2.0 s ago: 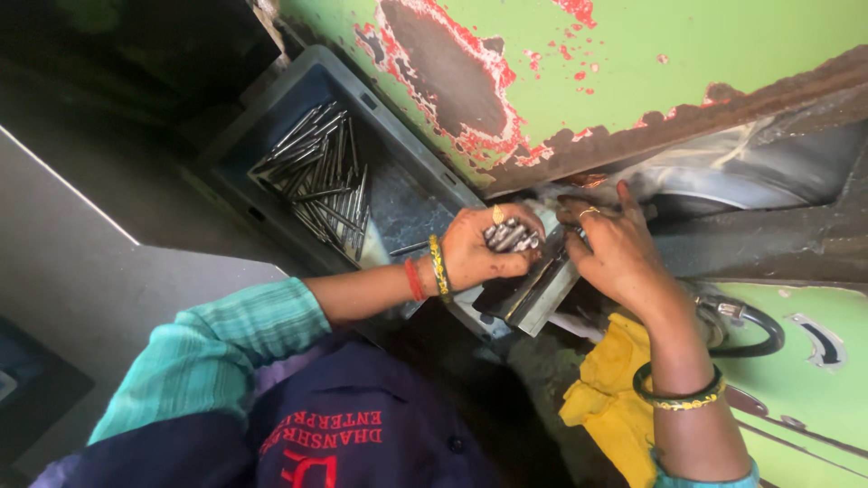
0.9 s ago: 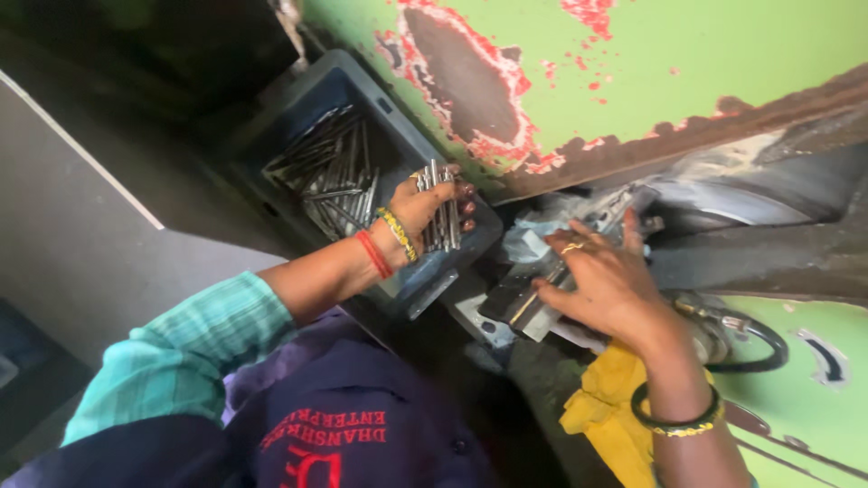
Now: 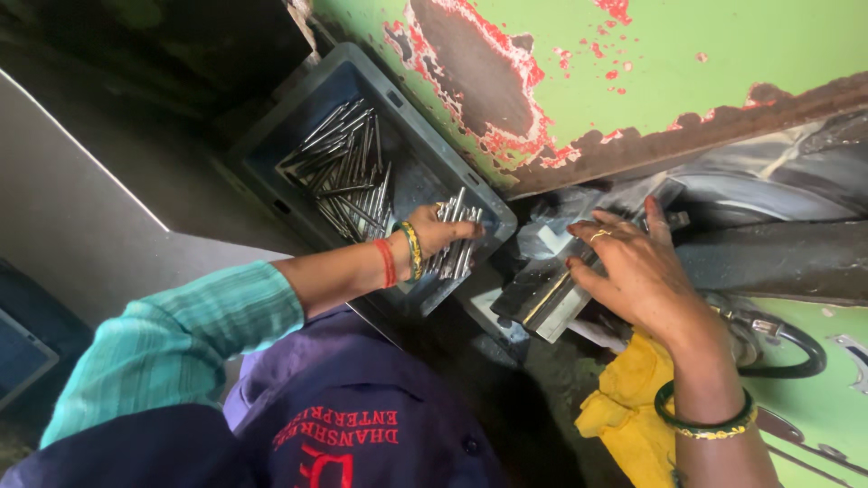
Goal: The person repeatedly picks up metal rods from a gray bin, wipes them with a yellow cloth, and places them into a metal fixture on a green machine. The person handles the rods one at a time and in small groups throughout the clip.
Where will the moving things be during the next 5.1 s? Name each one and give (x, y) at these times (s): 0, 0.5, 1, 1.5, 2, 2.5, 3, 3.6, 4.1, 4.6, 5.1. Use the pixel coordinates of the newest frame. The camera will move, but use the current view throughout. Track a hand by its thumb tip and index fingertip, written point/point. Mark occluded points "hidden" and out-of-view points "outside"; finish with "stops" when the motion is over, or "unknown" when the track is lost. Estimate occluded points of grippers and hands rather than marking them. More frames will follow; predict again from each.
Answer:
bunch of shiny metal rods: (454, 235) (453, 229) (465, 225) (530, 242) (542, 277) (505, 248) (459, 233) (451, 220) (485, 241) (541, 267) (499, 246)
left hand: (477, 231)/(472, 226) (482, 231)/(473, 225) (493, 226)/(489, 214) (546, 269)/(554, 241) (540, 306)/(567, 277) (537, 250)/(540, 236) (488, 221)/(483, 220) (469, 220)/(473, 203) (498, 249)/(502, 238) (566, 290)/(556, 265) (531, 253)/(527, 246)
right hand: (572, 266)/(577, 231) (578, 260)/(581, 229) (585, 254)/(580, 227) (598, 244)/(585, 222) (598, 240)/(586, 219) (566, 285)/(580, 228) (577, 265)/(584, 229) (582, 265)/(584, 228) (592, 264)/(589, 230) (598, 251)/(592, 220) (550, 303)/(591, 206)

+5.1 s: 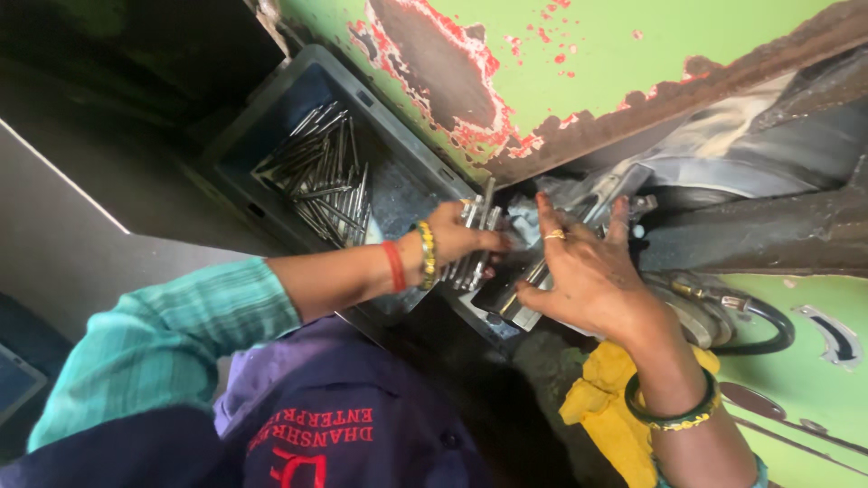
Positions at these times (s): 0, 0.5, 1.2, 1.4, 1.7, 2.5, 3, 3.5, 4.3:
bunch of shiny metal rods: (472, 240) (419, 251) (422, 215) (425, 222) (427, 233) (499, 264) (468, 251) (425, 239) (490, 274)
left hand: (503, 245)/(499, 238) (437, 256)/(438, 237) (438, 219)/(445, 194) (443, 221)/(448, 199) (448, 231)/(445, 224) (533, 285)/(523, 273) (494, 243)/(502, 234) (448, 224)/(445, 221) (530, 285)/(521, 276)
right hand: (522, 292)/(556, 194) (521, 289)/(542, 206) (540, 262)/(548, 213) (542, 263)/(549, 227) (544, 260)/(549, 219) (553, 248)/(553, 191) (520, 289)/(554, 193) (536, 268)/(559, 191) (557, 243)/(556, 194)

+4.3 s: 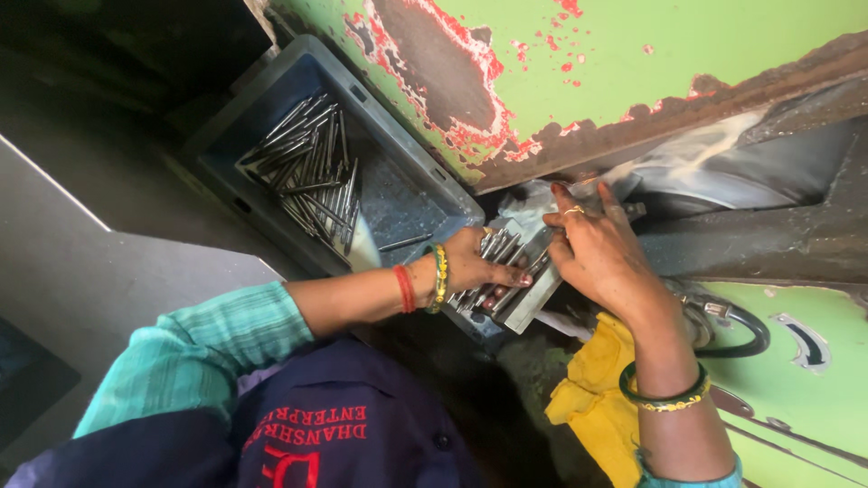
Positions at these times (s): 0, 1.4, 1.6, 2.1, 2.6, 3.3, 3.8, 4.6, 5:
bunch of shiny metal rods: (488, 268) (406, 206) (410, 207) (422, 228) (415, 207) (460, 217) (492, 267) (530, 258) (419, 221)
left hand: (528, 280)/(518, 270) (426, 206)/(432, 179) (431, 203)/(430, 179) (440, 218)/(440, 210) (437, 209)/(430, 200) (481, 227)/(486, 211) (495, 291)/(518, 265) (542, 286)/(553, 274) (447, 188)/(446, 197)
right hand: (556, 238)/(556, 190) (537, 264)/(558, 195) (539, 266)/(560, 198) (537, 265)/(558, 196) (538, 264)/(557, 197) (542, 251)/(554, 196) (559, 239)/(559, 192) (564, 233)/(559, 189) (564, 233)/(554, 201)

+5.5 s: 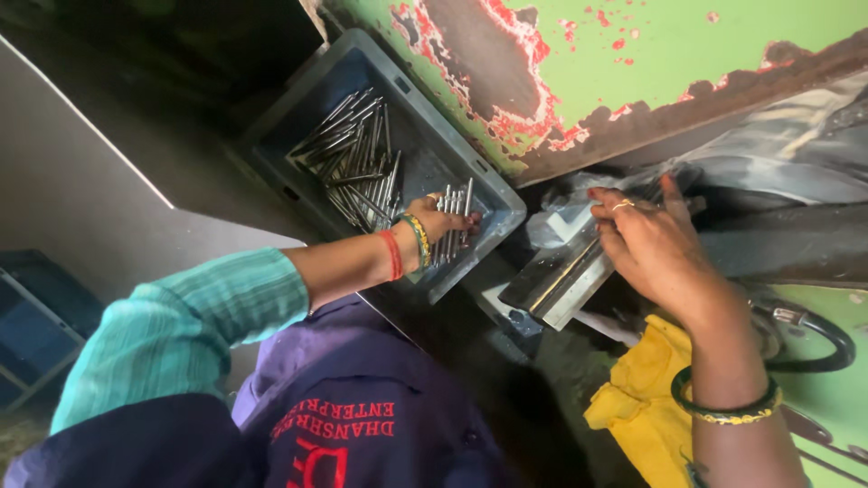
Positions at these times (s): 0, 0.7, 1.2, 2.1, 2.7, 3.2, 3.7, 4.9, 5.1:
bunch of shiny metal rods: (452, 222) (446, 213) (496, 265) (484, 216) (645, 207) (514, 255) (513, 290) (483, 216) (486, 206)
left hand: (467, 220)/(466, 205) (460, 216)/(470, 195) (498, 277)/(525, 260) (507, 194)/(527, 182) (630, 242)/(629, 200) (524, 271)/(544, 258) (521, 310)/(552, 299) (504, 209)/(518, 188) (501, 198)/(514, 185)
right hand: (605, 233)/(595, 196) (611, 235)/(603, 204) (531, 258)/(533, 206) (508, 250)/(491, 224) (696, 185)/(630, 189) (546, 234)/(531, 220) (536, 258)/(515, 254) (530, 247)/(529, 219) (617, 195)/(616, 167)

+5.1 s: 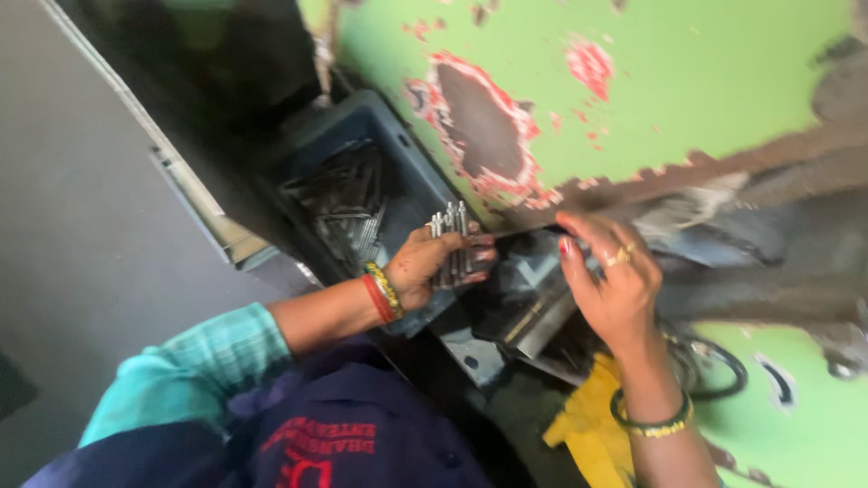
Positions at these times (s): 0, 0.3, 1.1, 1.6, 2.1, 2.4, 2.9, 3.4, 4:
bunch of shiny metal rods: (450, 245) (492, 287) (416, 234) (428, 243) (477, 283) (489, 295) (508, 284) (439, 232) (431, 231)
left hand: (465, 239)/(476, 228) (523, 296)/(522, 296) (434, 215)/(435, 220) (437, 237)/(450, 235) (502, 292)/(504, 290) (521, 308)/(517, 305) (531, 298)/(526, 296) (451, 220)/(457, 216) (441, 217)/(445, 216)
right hand: (568, 239)/(568, 216) (626, 222)/(626, 205) (508, 326)/(515, 285) (531, 295)/(539, 269) (547, 285)/(547, 267) (553, 277)/(549, 265) (539, 290)/(553, 233) (518, 307)/(535, 266) (535, 299)/(543, 272)

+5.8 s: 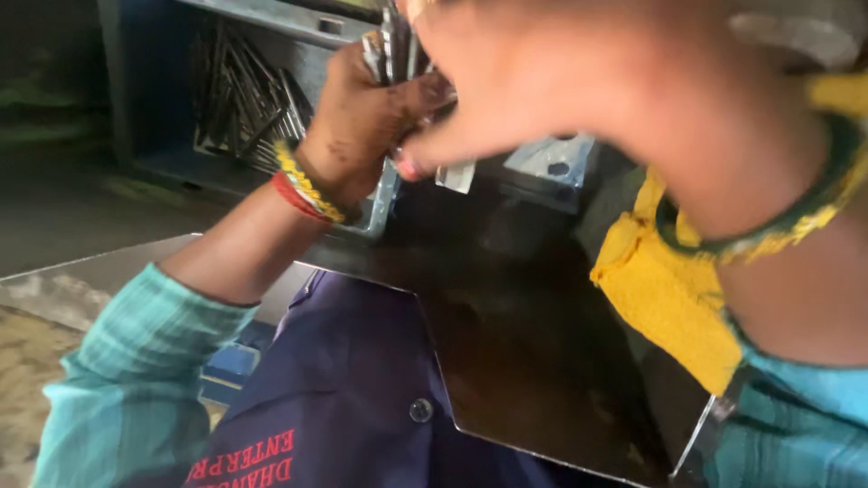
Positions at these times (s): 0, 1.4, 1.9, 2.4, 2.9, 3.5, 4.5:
bunch of shiny metal rods: (403, 61) (315, 100) (390, 100) (406, 126) (461, 81) (392, 92) (447, 126)
left hand: (447, 79)/(444, 61) (316, 88)/(327, 67) (398, 94)/(402, 96) (423, 113)/(436, 103) (497, 89)/(492, 75) (400, 71)/(420, 62) (493, 134)/(479, 132)
right hand: (436, 129)/(452, 16) (487, 41)/(475, 22) (493, 24)/(480, 7) (516, 4)/(491, 11) (458, 169)/outside (491, 126)/(513, 34) (498, 58)/(488, 10)

